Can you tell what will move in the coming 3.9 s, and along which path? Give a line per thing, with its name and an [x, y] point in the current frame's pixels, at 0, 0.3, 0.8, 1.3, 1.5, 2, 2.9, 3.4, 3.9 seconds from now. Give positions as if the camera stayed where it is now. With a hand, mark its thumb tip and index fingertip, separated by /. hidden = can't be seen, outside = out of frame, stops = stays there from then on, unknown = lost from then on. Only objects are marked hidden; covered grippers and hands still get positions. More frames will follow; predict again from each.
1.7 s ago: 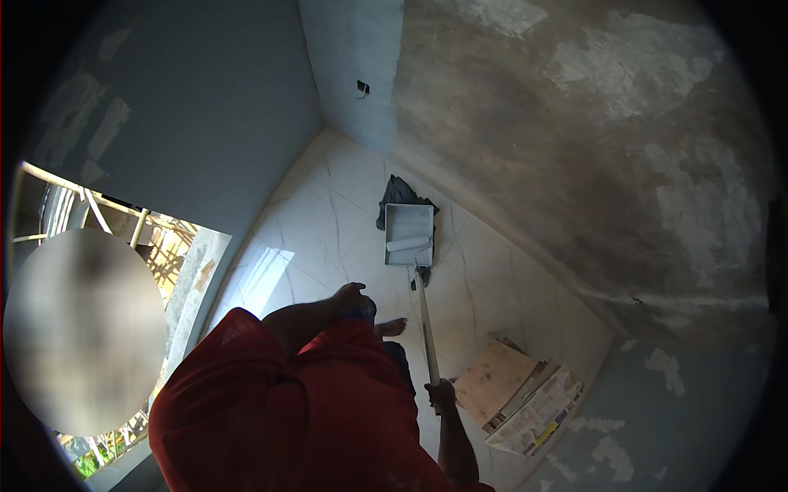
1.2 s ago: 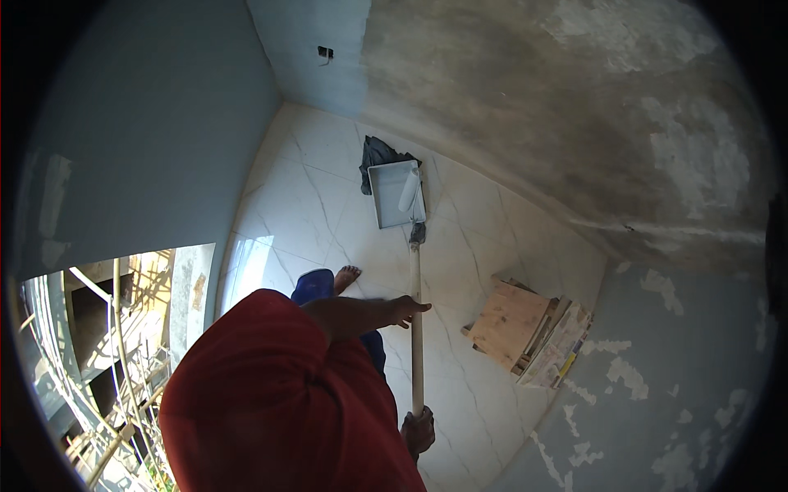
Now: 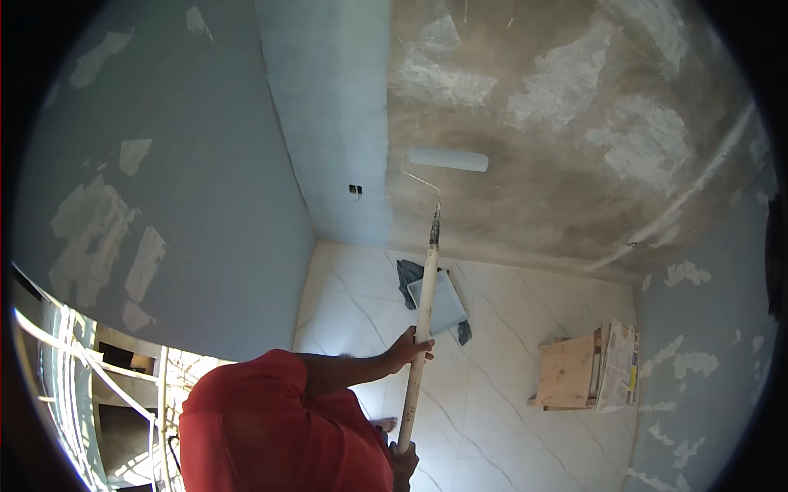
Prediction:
paint roller on a long wooden pole: [428, 283] [405, 233] [418, 168] [413, 33] outside hidden outside [418, 114] [389, 225]
left hand: [435, 345]/[426, 337] [407, 290]/[399, 285] [407, 226]/[403, 219] [394, 129]/[380, 104] [374, 202]/[372, 188] [354, 259]/[352, 254] [356, 232]/[356, 225] [403, 237]/[402, 230] [387, 334]/[390, 332]
right hand: [391, 444]/[402, 446] [369, 395]/[379, 402] [371, 350]/[383, 348] [381, 233]/[389, 244] [381, 160]/[382, 174] outside [434, 57]/[434, 88] [375, 281]/[381, 290] [368, 350]/[374, 360]

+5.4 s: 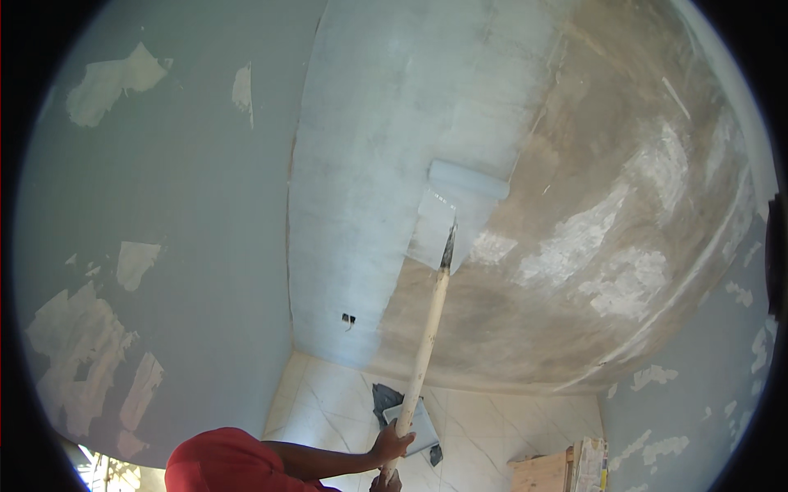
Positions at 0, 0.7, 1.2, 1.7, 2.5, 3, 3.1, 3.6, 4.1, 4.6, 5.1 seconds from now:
paint roller on a long wooden pole: [435, 314] [517, 82] [514, 109] [437, 269] [540, 43] outside [553, 1] [482, 154] [415, 326] [494, 167] [519, 12]
left hand: [415, 434]/[408, 427] [509, 191]/[489, 147] [496, 221]/[480, 178] [410, 400]/[394, 372] [529, 129]/[511, 91] [565, 31]/[546, 2] [551, 50]/[533, 20] [450, 294]/[436, 256] [397, 451]/[389, 439] [472, 321]/[462, 305] [514, 65]/[498, 42]
right hand: [380, 472]/[384, 467] [471, 250]/[454, 273] [460, 277]/[441, 299] [378, 437]/[373, 439] [493, 179]/[483, 194] [546, 60]/[530, 80] [530, 84]/[516, 103] [413, 330]/[414, 333] [379, 460]/[383, 462] [442, 369]/[448, 360] [482, 116]/[472, 129]

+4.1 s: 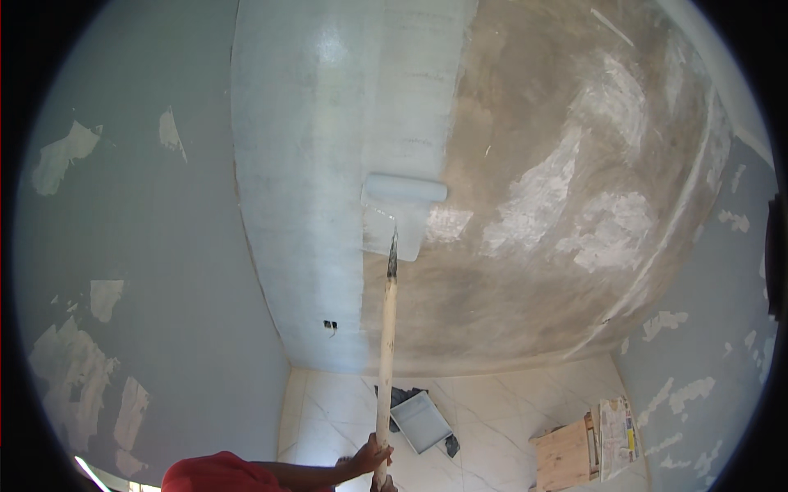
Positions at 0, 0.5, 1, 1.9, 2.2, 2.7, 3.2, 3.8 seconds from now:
paint roller on a long wooden pole: [389, 320] [419, 141] outside outside outside [434, 19] [403, 223] [426, 134]
left hand: [392, 449]/[384, 439] [424, 303]/[413, 289] [398, 32]/[384, 16] [423, 19]/[405, 3] outside [444, 91]/[419, 63] [393, 378]/[373, 350] [421, 297]/[395, 260]
right hand: [377, 462]/[384, 463] [409, 359]/[418, 349] [377, 91]/[375, 108] [402, 70]/[401, 89] [411, 6]/[408, 26] [423, 148]/[420, 167] [373, 411]/[382, 400] [395, 347]/[409, 336]

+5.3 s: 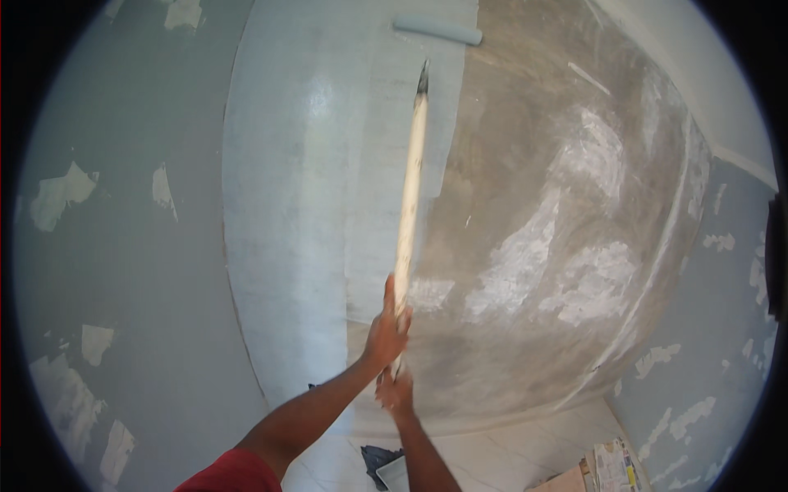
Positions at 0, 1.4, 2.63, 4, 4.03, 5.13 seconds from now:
paint roller on a long wooden pole: [412, 175] [403, 356] [375, 423] [363, 426] [362, 431] [376, 195]
left hand: [410, 315]/[384, 278] [416, 418]/[410, 420] [388, 476]/[383, 476] [371, 478]/[366, 478] [371, 480]/[365, 479] [387, 254]/[377, 255]
right hand: [384, 363]/[385, 366] outside outside outside outside [354, 400]/[356, 409]

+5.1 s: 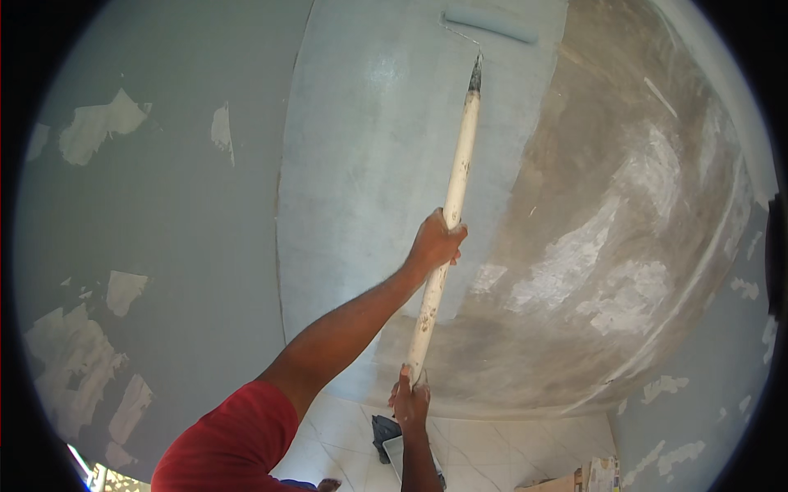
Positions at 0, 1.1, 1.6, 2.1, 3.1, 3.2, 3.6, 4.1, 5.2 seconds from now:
paint roller on a long wooden pole: [461, 172] [414, 422] [401, 430] [436, 344] [463, 258] [460, 217] [502, 99] [529, 29] [412, 399]
left hand: [464, 233]/[452, 231] [421, 475]/[416, 475] [409, 468]/[403, 468] [438, 409]/[431, 410] [455, 351]/[434, 326] [445, 349]/[419, 308] [495, 193]/[481, 147] [539, 61]/[521, 22] [403, 487]/[390, 455]
right hand: [399, 373]/[397, 382] outside outside outside [395, 453]/[401, 452] [390, 427]/[392, 431] [451, 269]/[448, 280] [517, 118]/[507, 140] outside

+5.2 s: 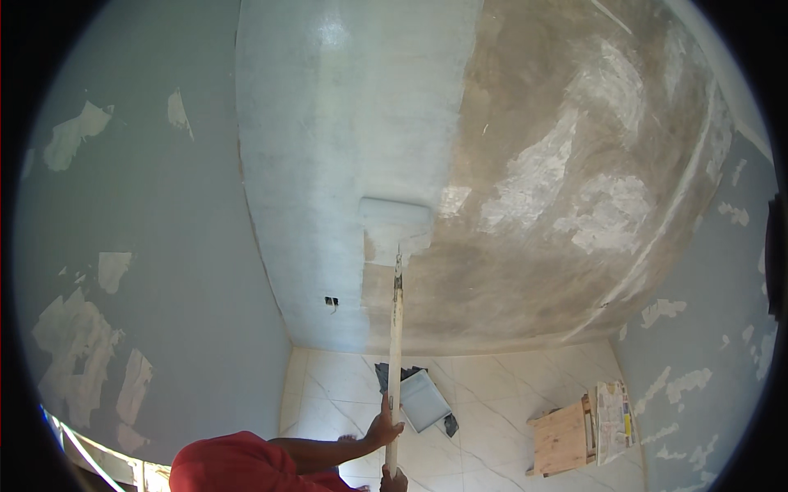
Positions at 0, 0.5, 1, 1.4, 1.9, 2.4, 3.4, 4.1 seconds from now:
paint roller on a long wooden pole: [396, 332] [410, 261] [405, 297] [390, 366] [389, 341] [385, 383] [434, 439] [478, 408]
left hand: [403, 424]/[384, 391] [422, 356]/[402, 328] [416, 372]/[401, 367] [401, 417]/[393, 412] [399, 407]/[392, 402] [400, 425]/[392, 427] [364, 425]/[361, 415] [372, 484]/[359, 486]
right hand: [385, 464]/[385, 469] [396, 422]/[397, 428] [389, 451]/[391, 458] [383, 485]/outside [380, 474]/[385, 482] outside outside [517, 435]/[525, 435]

